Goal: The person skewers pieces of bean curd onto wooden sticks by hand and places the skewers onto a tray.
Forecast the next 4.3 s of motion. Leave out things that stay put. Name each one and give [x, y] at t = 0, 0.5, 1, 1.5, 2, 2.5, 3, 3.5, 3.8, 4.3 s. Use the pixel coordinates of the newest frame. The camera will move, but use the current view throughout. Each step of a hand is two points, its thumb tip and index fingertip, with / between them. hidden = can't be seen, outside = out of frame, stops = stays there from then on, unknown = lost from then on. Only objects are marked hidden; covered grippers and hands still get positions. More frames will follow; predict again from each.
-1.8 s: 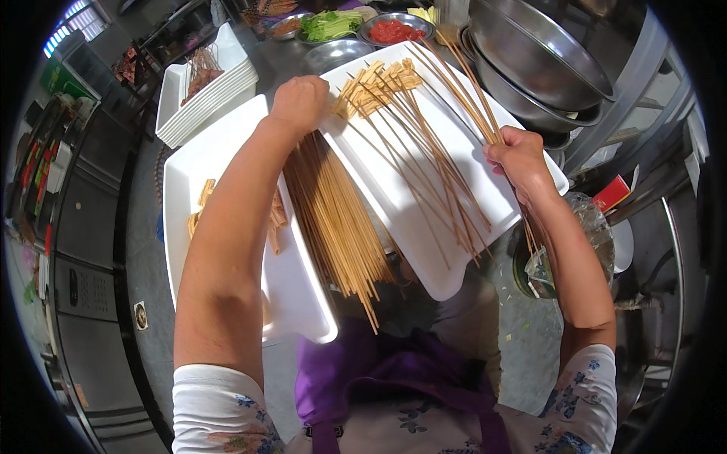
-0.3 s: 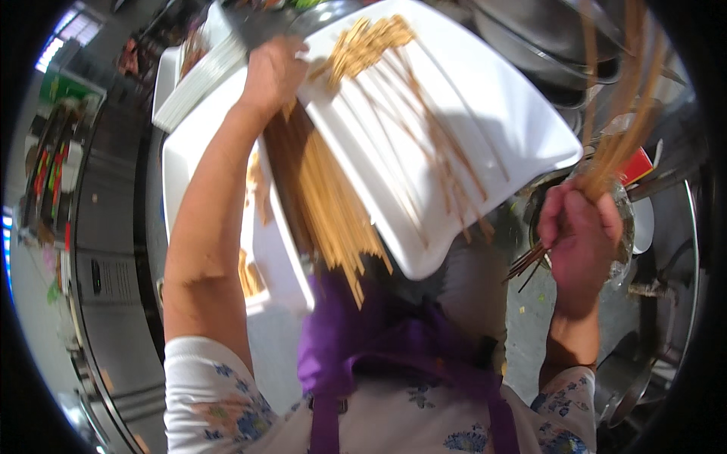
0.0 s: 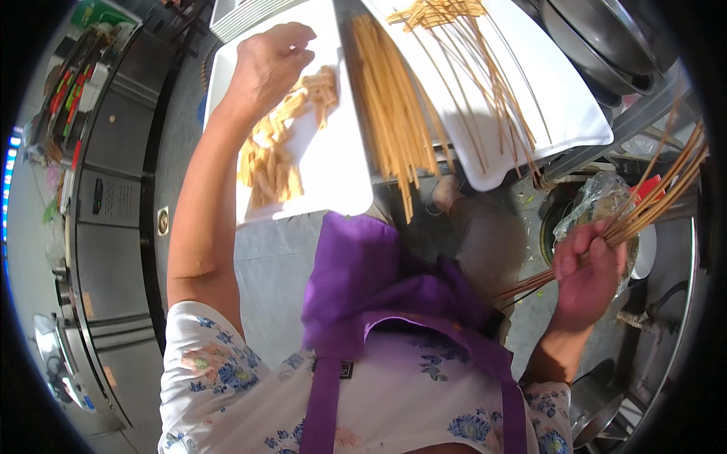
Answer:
bunch of wooden skewers: [619, 227] [448, 253] [464, 221] [443, 228] [446, 221] [423, 232] [418, 238] [415, 243] [407, 241] [429, 214]
bean curd piece: hidden hidden hidden [335, 162] [321, 145] [289, 150] [291, 153] [299, 162] [299, 161] [282, 127]
left hand: [309, 50]/[309, 34] [292, 163]/[290, 161] [318, 159]/[313, 157] [304, 149]/[309, 149] [313, 143]/[317, 139] [288, 155]/[292, 141] [288, 166]/[288, 149] [294, 174]/[297, 157] [295, 173]/[297, 158] [284, 138]/[283, 118]
right hand: [600, 239]/[596, 217] [434, 306]/[432, 301] [448, 288]/[447, 289] [433, 278]/[430, 277] [437, 283]/[435, 277] [421, 292]/[419, 287] [421, 294]/[419, 292] [415, 299]/[416, 295] [407, 294]/[408, 291] [443, 271]/[442, 267]

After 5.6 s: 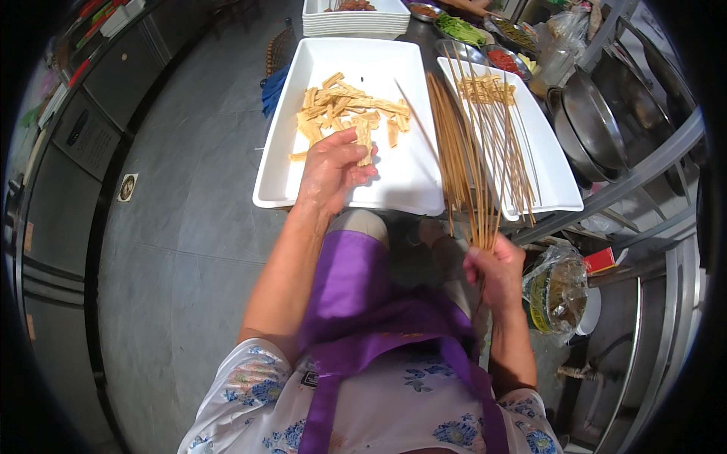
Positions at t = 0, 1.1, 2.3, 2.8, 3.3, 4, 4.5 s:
bunch of wooden skewers: [483, 199] [452, 244] [432, 247] [424, 230] [510, 198] [541, 144] [541, 168]
bean curd piece: [363, 141] [358, 151] [352, 158] [363, 163] [420, 92] [498, 82] hidden
left hand: [360, 148]/[364, 133] [345, 165]/[351, 150] [337, 172]/[346, 158] [350, 174]/[357, 159] [352, 136]/[353, 124] [353, 153]/[353, 151] [344, 136]/[348, 137]
right hand: [474, 247]/[473, 251] [454, 286]/[455, 289] [433, 291]/[434, 294] [424, 274]/[424, 279] [505, 238]/[505, 243] [534, 159]/[531, 161] [529, 194]/[526, 198]

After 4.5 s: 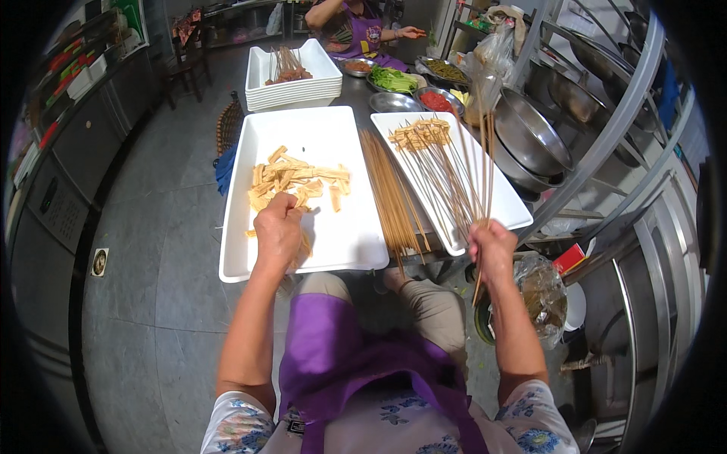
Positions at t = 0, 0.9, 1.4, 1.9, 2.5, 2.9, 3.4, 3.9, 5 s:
bunch of wooden skewers: [480, 199] [390, 282] [390, 283] [401, 277] [484, 195] [461, 185] [464, 207] [386, 275] [383, 283]
bean curd piece: [300, 201] [301, 215] [301, 211] [292, 208] [388, 115] [404, 129] hidden hidden hidden
bean curd piece: hidden hidden hidden hidden hidden hidden [272, 218] [280, 216] [293, 229]
left hand: [292, 209]/[295, 209] [297, 226]/[295, 212] [288, 234]/[291, 222] [283, 222]/[284, 211] [269, 232]/[269, 229] [268, 234]/[267, 228] [264, 224]/[258, 212] [273, 233]/[281, 211] [288, 243]/[287, 232]
right hand: [473, 226]/[471, 230] [396, 317]/[398, 320] [395, 319]/[397, 321] [411, 309]/[412, 311] [483, 224]/[483, 227] [468, 199]/[469, 200] [461, 236]/[459, 243] [396, 313]/[398, 316] [393, 317]/[398, 322]

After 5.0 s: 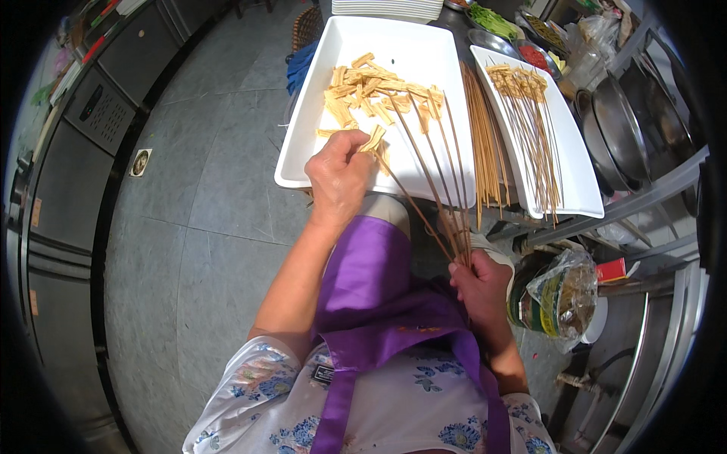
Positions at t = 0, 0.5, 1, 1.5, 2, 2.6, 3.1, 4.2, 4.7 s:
bunch of wooden skewers: [454, 225] [510, 217] [572, 147] [576, 132] [455, 223] [448, 236] [449, 238] [519, 230] [565, 153]
bean curd piece: [373, 140] [456, 96] [511, 72] hidden hidden hidden hidden hidden hidden
bean curd piece: hidden hidden hidden [357, 130] [364, 143] [351, 139] [350, 139] [419, 84] [530, 58]
left hand: [363, 154]/[365, 141] [350, 122]/[348, 114] [364, 152]/[356, 147] [353, 147]/[350, 123] [363, 148]/[358, 134] [350, 144]/[344, 131] [350, 145]/[345, 129] [348, 115]/[351, 96] [341, 125]/[342, 121]
right hand: [455, 265]/[458, 272] [513, 254]/[513, 253] [567, 175]/[568, 179] [567, 163]/[565, 166] [459, 263]/[459, 264] [452, 279]/[454, 284] [454, 281]/[456, 287] [515, 259]/[517, 258] [559, 166]/[558, 173]

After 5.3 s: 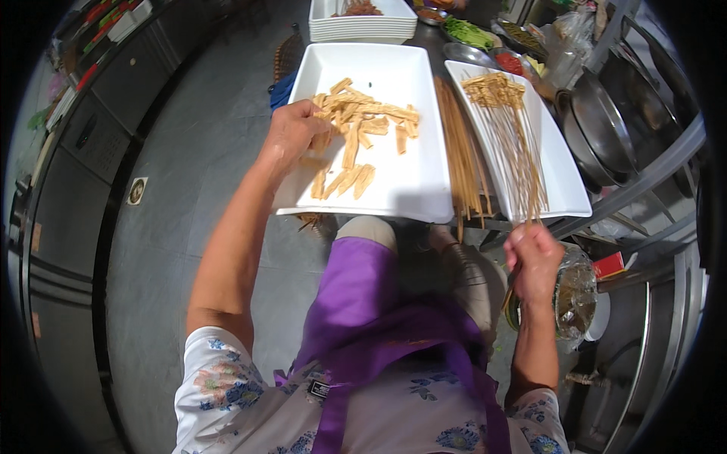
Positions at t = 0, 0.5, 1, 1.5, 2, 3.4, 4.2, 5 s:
bunch of wooden skewers: [526, 204] [439, 242] [434, 247] [432, 248] [491, 229] [472, 225] [432, 239] [440, 232]
bean curd piece: [321, 136] [335, 167] [334, 169] [353, 172] [384, 126] hidden hidden hidden
bean curd piece: hidden hidden hidden hidden hidden [354, 145] [353, 155] [356, 173]
left hand: [323, 123]/[323, 123] [333, 163]/[338, 147] [330, 162]/[333, 153] [342, 175]/[347, 170] [348, 134]/[344, 127] [350, 149]/[348, 136] [349, 169]/[346, 159] [347, 160]/[355, 153]
right hand: [517, 229]/[514, 235] [441, 282]/[442, 281] [435, 286]/[438, 286] [432, 282]/[435, 283] [498, 265]/[501, 260] [476, 257]/[475, 254] [441, 277]/[441, 277] [446, 277]/[444, 275]

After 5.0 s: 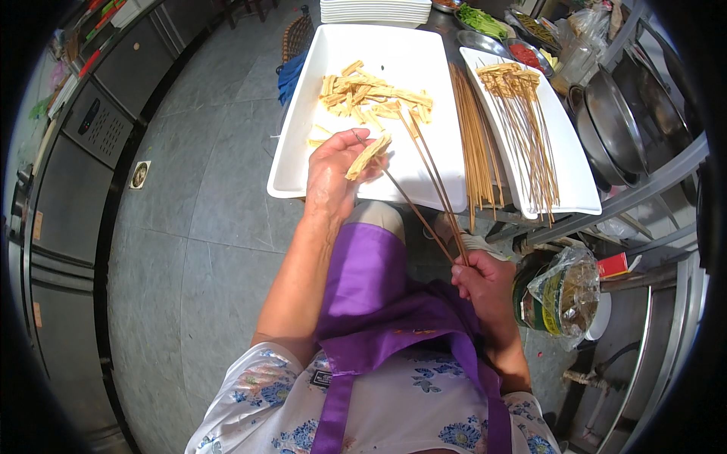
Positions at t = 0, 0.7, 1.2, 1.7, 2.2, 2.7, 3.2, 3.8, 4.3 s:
bunch of wooden skewers: [452, 221] [447, 221] [450, 221] [499, 204] [469, 207] [468, 209] [454, 219] [452, 223] [454, 211]
bean curd piece: [368, 157] [359, 156] [363, 149] [421, 105] [393, 119] [390, 133] [381, 163] [381, 165] [389, 148]
small bean curd scrap: hidden [384, 158] [384, 158] [378, 155] [389, 132] [369, 150] [362, 140] [365, 147] hidden
left hand: [359, 142]/[368, 136] [376, 164]/[377, 146] [376, 161]/[380, 148] [370, 160]/[371, 150] [388, 137]/[390, 136] [368, 134]/[375, 127] [362, 149]/[361, 131] [363, 152]/[366, 146] [379, 158]/[384, 151]
right hand: [455, 268]/[454, 265] [450, 267]/[449, 264] [452, 264]/[451, 260] [491, 238]/[491, 234] [468, 258]/[467, 255] [466, 257]/[465, 254] [461, 267]/[462, 264] [460, 269]/[462, 266] [461, 260]/[463, 258]

